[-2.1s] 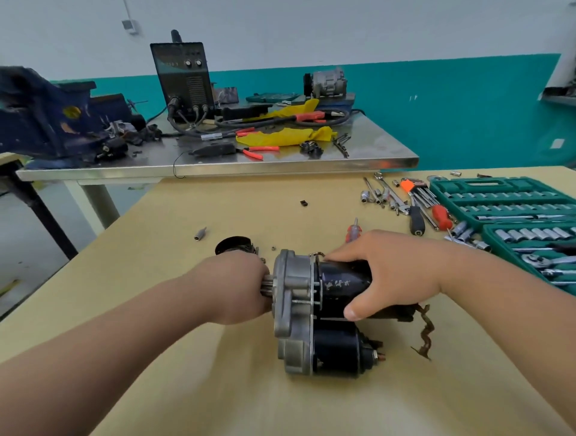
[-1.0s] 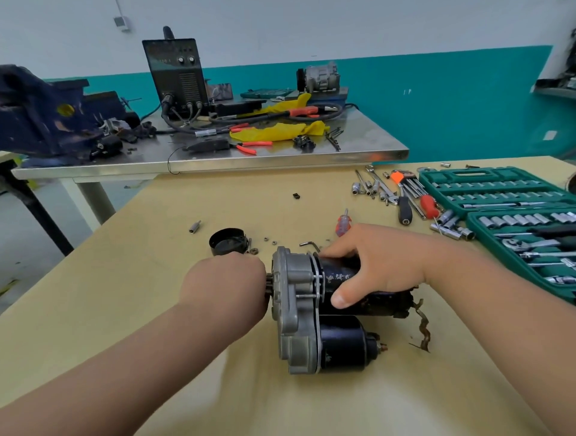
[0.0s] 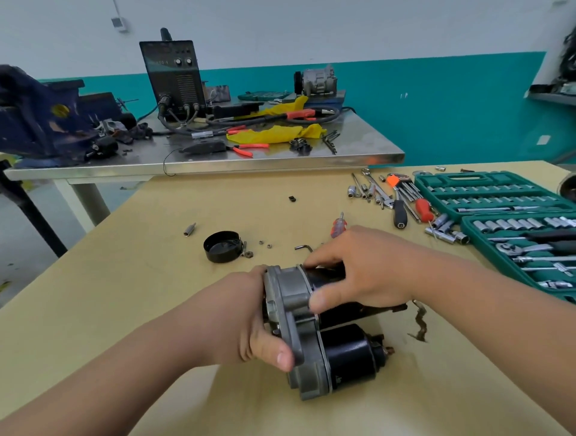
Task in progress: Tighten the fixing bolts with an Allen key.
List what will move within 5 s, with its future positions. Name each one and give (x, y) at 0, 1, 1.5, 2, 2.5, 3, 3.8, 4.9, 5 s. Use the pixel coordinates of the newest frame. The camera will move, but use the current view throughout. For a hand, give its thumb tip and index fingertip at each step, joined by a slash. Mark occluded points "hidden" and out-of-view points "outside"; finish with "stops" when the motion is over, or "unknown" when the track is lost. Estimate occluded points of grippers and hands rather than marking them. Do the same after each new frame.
black and silver starter motor: (320, 324) (349, 346) (348, 354) (334, 309) (339, 270) (340, 272) (339, 271) (401, 265) (387, 261)
L-shaped Allen key: (309, 249) hidden hidden hidden hidden hidden hidden (317, 236) (317, 236)
left hand: (304, 365)/(320, 288) (322, 320)/(290, 307) (360, 322)/(297, 320) (365, 383)/(303, 277) (291, 247)/(306, 241) (329, 224)/(343, 226) (336, 237)/(333, 234) (296, 226)/(309, 228) (291, 231)/(313, 229)
right hand: (303, 301)/(299, 277) (309, 286)/(285, 250) (337, 401)/(285, 288) (305, 327)/(303, 248) (318, 252)/(350, 212) (316, 261)/(340, 211) (316, 259)/(338, 212) (378, 256)/(389, 207) (365, 253)/(378, 205)

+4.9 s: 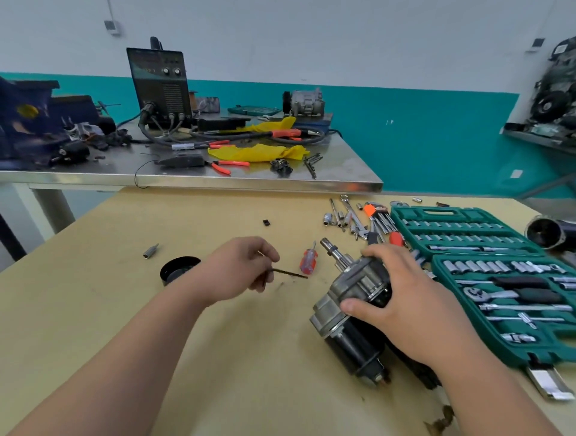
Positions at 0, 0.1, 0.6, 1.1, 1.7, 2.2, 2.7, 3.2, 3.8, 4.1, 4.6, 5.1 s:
black and silver starter motor: (362, 315) (348, 309) (339, 308) (385, 312) stops
L-shaped Allen key: (281, 271) (281, 272) (301, 301) (321, 331) (292, 241) (327, 255) (334, 247) (334, 247) (332, 249) (333, 245) (331, 249) (332, 243)
left hand: (261, 259)/(273, 262) (255, 263)/(278, 264) (305, 299)/(318, 292) (324, 310)/(338, 304) (297, 248)/(292, 258) (330, 254)/(337, 258) (337, 248)/(344, 249) (350, 252)/(343, 266) (352, 241)/(342, 270) (349, 252)/(350, 268) (353, 242)/(340, 274) (347, 238)/(357, 265)
right hand: (337, 305)/(355, 249) (325, 300)/(344, 246) (319, 301)/(335, 245) (369, 301)/(382, 246) (367, 301)/(381, 248) (361, 303)/(374, 248) stops

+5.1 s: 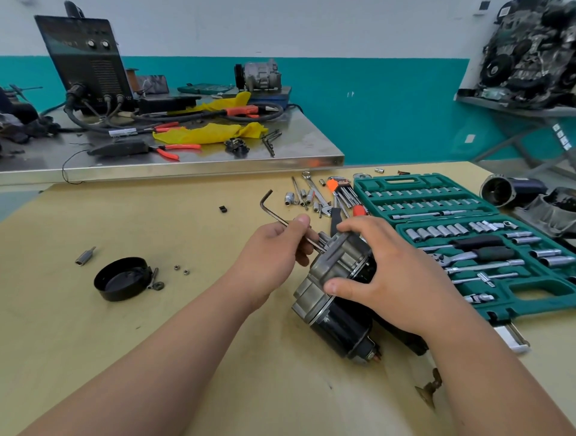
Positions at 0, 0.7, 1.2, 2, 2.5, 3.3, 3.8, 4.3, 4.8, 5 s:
L-shaped Allen key: (288, 225) (288, 228) (288, 228) (292, 233) (290, 226) (288, 234) (295, 238) stops
left hand: (304, 217)/(317, 245) (313, 228)/(307, 256) (309, 232)/(301, 254) (265, 170)/(264, 214) (264, 205)/(280, 206) (252, 188)/(273, 202) (268, 212)/(273, 221) (267, 201)/(267, 221) (250, 186)/(281, 215) (265, 199)/(283, 216)

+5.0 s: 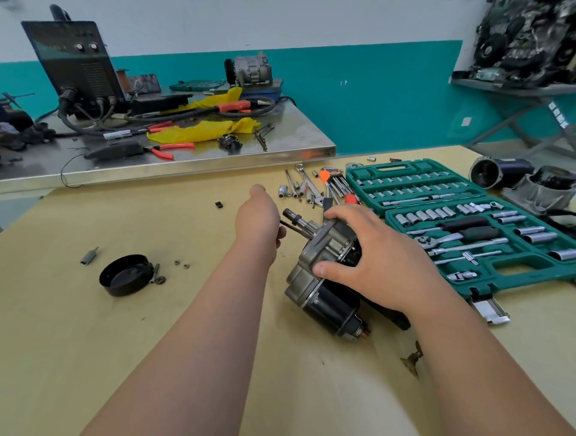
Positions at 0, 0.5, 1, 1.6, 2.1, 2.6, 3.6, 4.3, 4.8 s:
L-shaped Allen key: (285, 225) (286, 211) (285, 222) (288, 219) (278, 225) (290, 225) (282, 216) (292, 231) (278, 227)
left hand: (256, 193)/(275, 208) (256, 191)/(276, 191) (265, 219)/(271, 210) (265, 186)/(264, 196) (254, 202)/(262, 191) (264, 196)/(266, 182) (255, 180)/(271, 213) (267, 189)/(258, 205) (251, 197)/(251, 220)

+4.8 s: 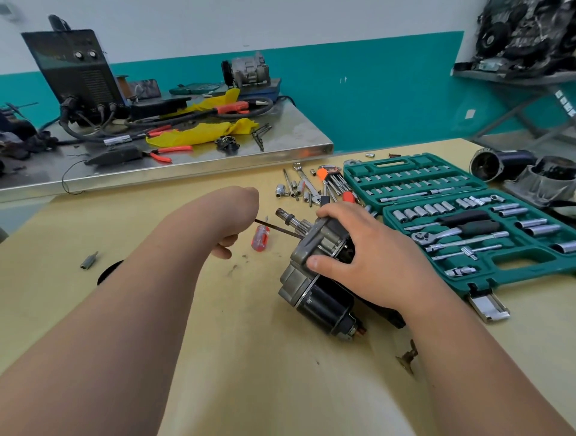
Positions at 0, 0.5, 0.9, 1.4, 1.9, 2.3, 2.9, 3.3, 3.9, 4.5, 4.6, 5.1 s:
L-shaped Allen key: (272, 227) (279, 209) (275, 216) (280, 219) (280, 227) (282, 220) (273, 222) (277, 224) (275, 223) (274, 227) (272, 229) (276, 236)
left hand: (244, 198)/(244, 221) (251, 187)/(268, 189) (253, 211)/(265, 203) (263, 209)/(274, 219) (250, 203)/(251, 220) (245, 182)/(259, 188) (249, 210)/(257, 196) (254, 206)/(251, 205) (251, 213)/(267, 226) (256, 192)/(279, 199) (253, 201)/(274, 202) (238, 187)/(247, 213)

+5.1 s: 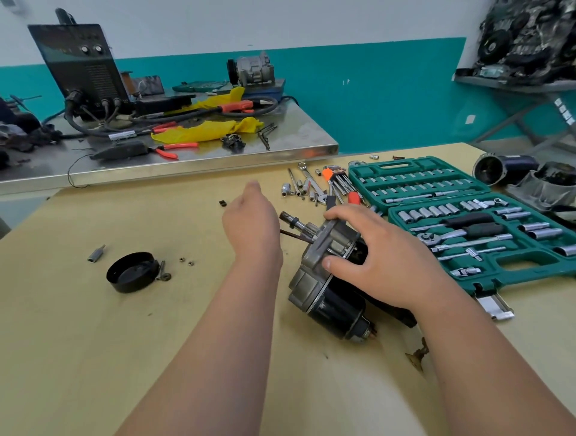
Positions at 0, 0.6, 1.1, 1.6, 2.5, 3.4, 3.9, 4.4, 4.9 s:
L-shaped Allen key: (285, 233) (296, 231) (288, 225) (281, 212) (286, 219) (294, 224) (292, 234) (281, 225) (278, 227)
left hand: (249, 183)/(259, 210) (262, 177)/(261, 204) (259, 194)/(286, 194) (265, 193)/(259, 157) (258, 189)/(283, 197) (261, 170)/(270, 192) (256, 193)/(257, 213) (251, 198)/(273, 201) (248, 213)/(264, 201)
right hand: (322, 262)/(317, 214) (323, 260)/(317, 214) (324, 261)/(316, 214) (325, 259)/(316, 213) (327, 259)/(317, 212) (327, 258)/(317, 211) (327, 258)/(318, 213) (345, 225)/(321, 211) (343, 227)/(321, 209)

